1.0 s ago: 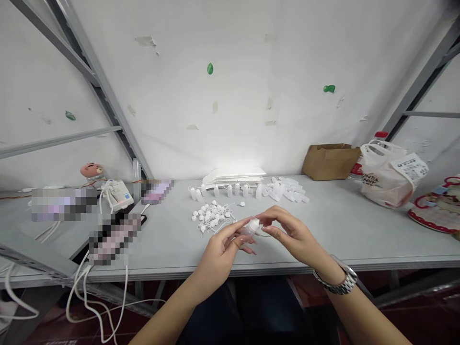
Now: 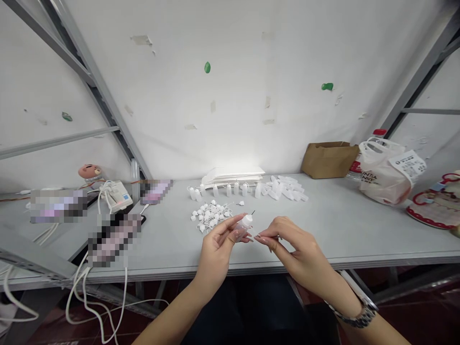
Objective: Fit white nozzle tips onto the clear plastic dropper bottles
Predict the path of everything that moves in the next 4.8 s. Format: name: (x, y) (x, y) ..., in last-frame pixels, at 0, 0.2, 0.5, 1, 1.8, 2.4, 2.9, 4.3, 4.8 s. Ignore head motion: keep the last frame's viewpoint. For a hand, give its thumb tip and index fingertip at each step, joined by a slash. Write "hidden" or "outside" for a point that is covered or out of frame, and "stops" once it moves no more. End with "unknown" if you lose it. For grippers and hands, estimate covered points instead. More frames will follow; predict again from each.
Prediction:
clear dropper bottle with white nozzle tip: (243, 225) (244, 227) (247, 230) (246, 229) (246, 230) (250, 232) (247, 232) (247, 236) (252, 237)
left hand: (241, 227)/(244, 216) (243, 228)/(246, 217) (244, 234)/(249, 218) (244, 237)/(241, 216) (244, 235)/(248, 221) (247, 234)/(249, 219) (245, 229)/(249, 219) (243, 229)/(249, 221) (256, 238)/(254, 221)
right hand: (264, 238)/(258, 244) (265, 244)/(259, 250) (261, 245)/(257, 251) (268, 228)/(260, 212) (255, 239)/(254, 243) (261, 232)/(265, 240) (260, 231)/(263, 240) (279, 214)/(267, 208) (261, 228)/(257, 229)

